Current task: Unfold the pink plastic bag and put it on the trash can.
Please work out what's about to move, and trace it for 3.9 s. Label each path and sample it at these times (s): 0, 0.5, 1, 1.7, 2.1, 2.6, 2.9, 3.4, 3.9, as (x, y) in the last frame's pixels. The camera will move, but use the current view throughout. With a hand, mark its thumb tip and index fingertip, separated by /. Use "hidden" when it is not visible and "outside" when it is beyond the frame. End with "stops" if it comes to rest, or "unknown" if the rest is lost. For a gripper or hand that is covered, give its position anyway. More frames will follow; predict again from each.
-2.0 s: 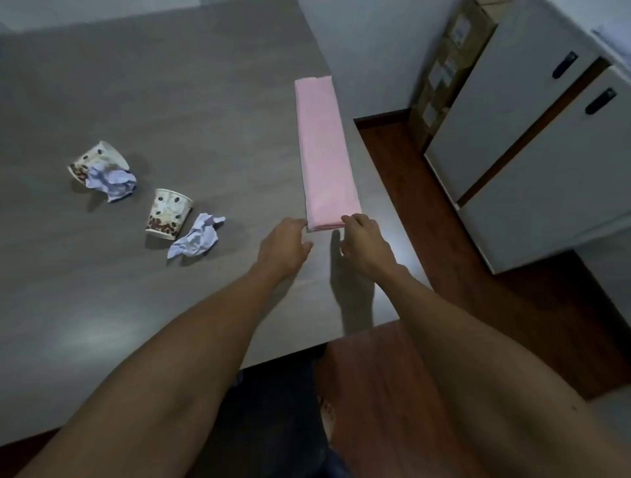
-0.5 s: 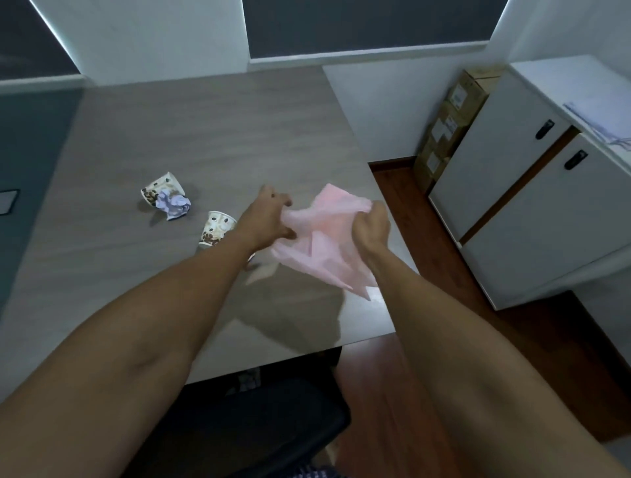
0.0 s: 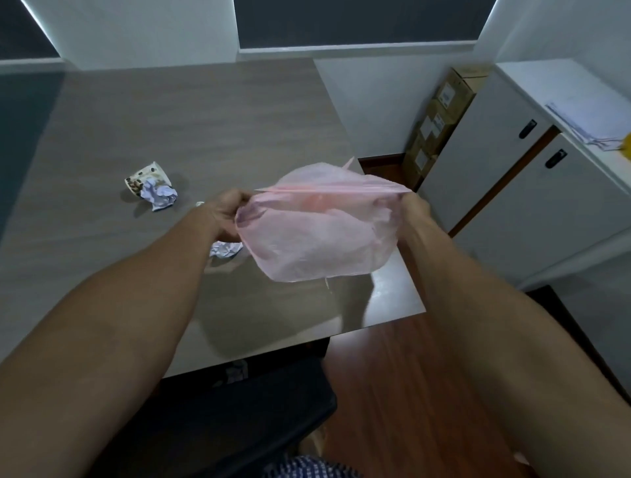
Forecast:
pink plastic bag: (321, 223) (312, 222) (343, 239) (292, 217) (304, 222) (318, 209) (313, 213) (307, 210) (209, 139)
left hand: (267, 206)/(277, 207) (240, 179)/(238, 191) (300, 177)/(306, 187) (207, 167)/(204, 170) (237, 193)/(244, 180) (247, 195)/(250, 186) (254, 233)/(239, 177) (253, 234)/(253, 168) (131, 132)/(87, 85)
right hand: (386, 202)/(384, 202) (384, 177)/(369, 179) (374, 167)/(367, 185) (377, 226)/(376, 224) (370, 197)/(369, 192) (383, 214)/(390, 191) (367, 225)/(376, 185) (359, 235)/(353, 177) (277, 176)/(276, 90)

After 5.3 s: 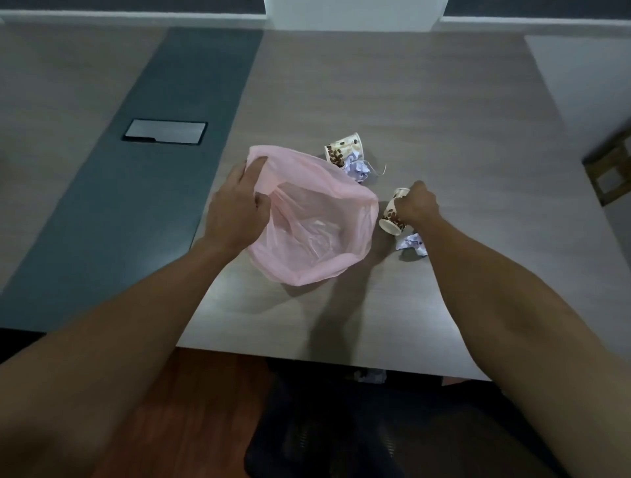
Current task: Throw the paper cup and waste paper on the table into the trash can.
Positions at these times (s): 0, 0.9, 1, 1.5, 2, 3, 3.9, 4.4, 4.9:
pink plastic bag: (312, 215) (320, 211) (319, 210) (305, 197) (295, 200) (292, 196) (277, 200) (283, 199) (272, 200)
patterned paper cup: (396, 211) (305, 216) stops
patterned paper cup: (344, 150) (344, 150) (344, 150) (344, 150) (344, 150) (344, 150) (362, 179) (343, 140) (413, 200)
crumpled white paper: (412, 244) (412, 244) (415, 237) (304, 195) (280, 207) stops
crumpled white paper: (356, 169) (356, 169) (356, 169) (356, 169) (353, 159) (357, 104) (403, 234) stops
left hand: (258, 194)/(259, 159) (279, 192)/(269, 192) (275, 186)/(273, 178) (262, 177)/(277, 136) (244, 166)/(258, 153) (239, 160)/(250, 133) (225, 170)/(234, 145) (227, 166)/(238, 131) (227, 167)/(238, 132)
right hand: (402, 200)/(412, 196) (408, 250)/(427, 219) (412, 252)/(421, 232) (300, 209)/(311, 184) (366, 161)/(358, 140) (380, 104)/(383, 111) (353, 187)/(360, 190) (359, 145)/(351, 147) (318, 186)/(322, 174)

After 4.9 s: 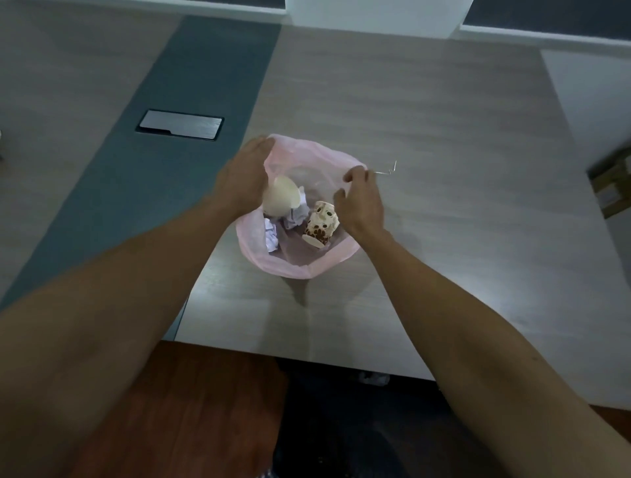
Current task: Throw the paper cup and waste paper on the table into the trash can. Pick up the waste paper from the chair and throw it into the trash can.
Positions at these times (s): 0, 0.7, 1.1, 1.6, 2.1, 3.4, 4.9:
pink plastic bag: (301, 207) (343, 195) (427, 198) (432, 226) (445, 215) (448, 209) (448, 209)
black mesh chair: (380, 424) (380, 424) (380, 424) (380, 424) (380, 424) (413, 464) outside
left hand: (254, 171)/(267, 136) (277, 168)/(292, 124) (392, 165)/(408, 124) (415, 229)/(431, 184) (422, 292)/(422, 264) outside outside
right hand: (342, 194)/(346, 182) (416, 188)/(414, 200) (556, 201)/(546, 213) (554, 253)/(560, 251) (558, 284)/(555, 270) outside outside

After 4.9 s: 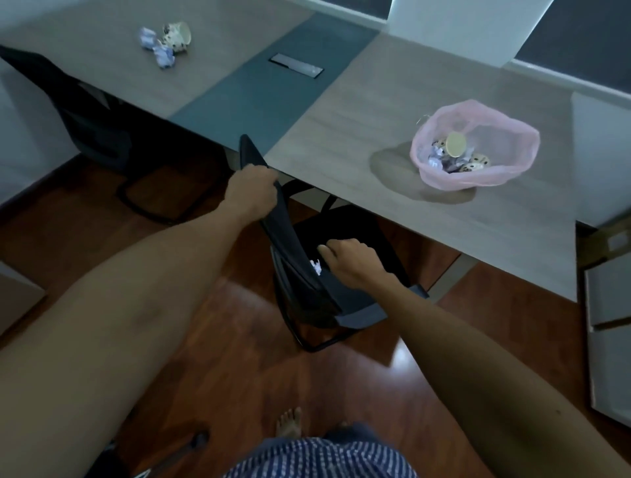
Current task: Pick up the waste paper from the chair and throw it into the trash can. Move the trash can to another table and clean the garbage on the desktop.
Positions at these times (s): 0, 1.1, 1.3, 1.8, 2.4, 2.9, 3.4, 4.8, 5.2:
black mesh chair: (311, 266) (300, 245) stops
crumpled white paper ball: (315, 266) (315, 266) (313, 264) (311, 272) (317, 276) (338, 233) (409, 152) hidden hidden
small crumpled paper ball: hidden (302, 252) (302, 252) (299, 255) (309, 249) (365, 216) (458, 150) hidden hidden
left hand: (267, 183)/(271, 181) (333, 256)/(312, 259) (327, 263)/(304, 267) (318, 270)/(302, 271) (327, 275)/(304, 277) (355, 237)/(331, 234) (423, 165)/(400, 152) (401, 137)/(397, 135) (319, 164)/(320, 157)
right hand: (322, 245)/(337, 263) (349, 230)/(346, 225) (327, 244)/(323, 236) (299, 258)/(293, 258) (313, 252)/(307, 252) (371, 225)/(365, 227) (456, 162)/(453, 158) (444, 152)/(441, 148) (376, 198)/(379, 193)

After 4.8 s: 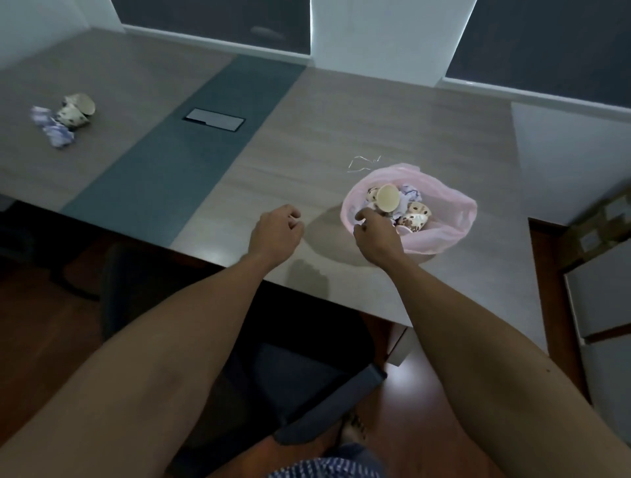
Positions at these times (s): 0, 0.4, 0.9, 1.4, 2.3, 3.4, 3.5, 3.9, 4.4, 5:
pink plastic bag: (409, 209) (409, 209) (409, 209) (409, 209) (409, 209) (409, 209) (409, 209) (403, 215) (397, 225) (310, 175)
black mesh chair: (261, 360) (261, 360) (237, 359) (246, 356) (312, 337) (322, 346) stops
left hand: (300, 223)/(298, 218) (191, 287)/(196, 272) (109, 332)/(115, 327) (120, 361)/(139, 327) (272, 353)/(265, 333) (313, 264)/(312, 254) (328, 245)/(328, 237) (367, 203)/(371, 194) (360, 194)/(374, 177) (245, 158)/(252, 127)
right hand: (360, 226)/(358, 218) (273, 314)/(280, 301) (95, 448)/(158, 406) (160, 429)/(184, 407) (373, 378)/(380, 375) (389, 279)/(401, 279) (403, 260)/(413, 259) (450, 219)/(455, 216) (441, 220)/(455, 211) (345, 161)/(345, 121)

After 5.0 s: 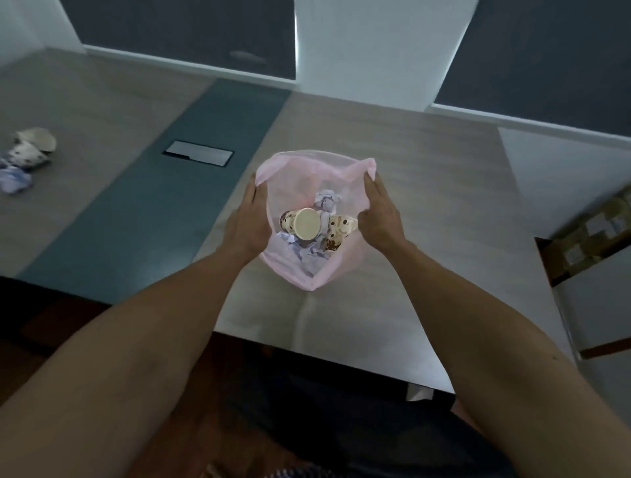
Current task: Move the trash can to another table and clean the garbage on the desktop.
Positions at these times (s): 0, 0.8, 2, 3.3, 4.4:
pink plastic bag: (315, 217) (28, 225) (56, 133) (56, 144) (53, 143)
patterned paper cup: (27, 155) (27, 155) (27, 155) (27, 155) (36, 136)
left hand: (255, 218)/(261, 181) outside (9, 140)/(6, 106) (19, 148)/(29, 141) (26, 150)/(24, 138)
right hand: (370, 217)/(368, 172) (82, 204)/(67, 164) (70, 130)/(72, 92) (65, 154)/(70, 119) (65, 144)/(69, 107)

